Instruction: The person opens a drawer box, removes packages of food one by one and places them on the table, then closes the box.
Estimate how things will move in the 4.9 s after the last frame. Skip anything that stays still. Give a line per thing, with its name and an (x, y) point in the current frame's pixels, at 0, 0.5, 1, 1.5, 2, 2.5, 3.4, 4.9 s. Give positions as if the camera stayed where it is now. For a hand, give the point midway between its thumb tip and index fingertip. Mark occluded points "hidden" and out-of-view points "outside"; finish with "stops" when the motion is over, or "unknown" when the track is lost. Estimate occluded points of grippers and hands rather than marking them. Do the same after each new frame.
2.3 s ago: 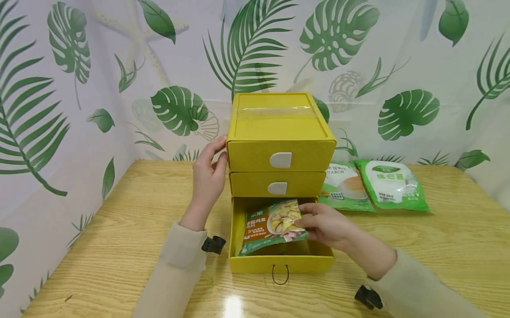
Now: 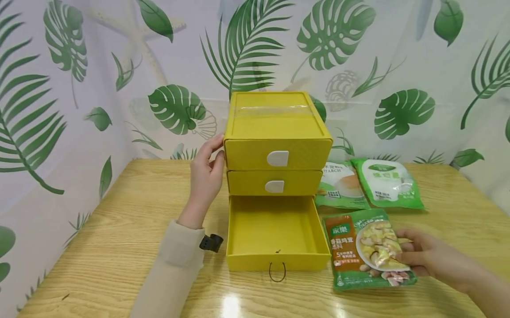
green and orange soup mix packet: hidden (366, 254) (363, 256) (360, 255) (358, 249) (357, 245) stops

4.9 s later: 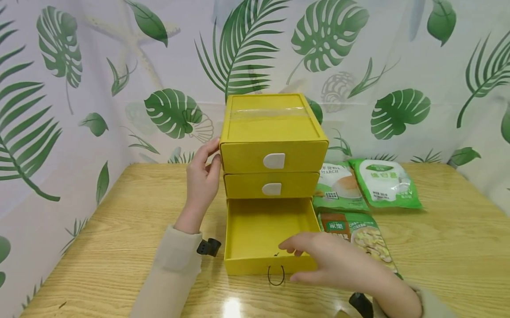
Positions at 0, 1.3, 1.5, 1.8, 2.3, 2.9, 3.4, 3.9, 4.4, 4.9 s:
yellow drawer with black loop handle: (275, 243) (275, 243) (275, 243) (275, 242) (275, 241) (274, 233) (273, 227) (272, 222) (271, 219) (271, 215)
right hand: (289, 255) (279, 287) (279, 290) (281, 291) (275, 282) (279, 266) (275, 255) (276, 246) (275, 240) (267, 230)

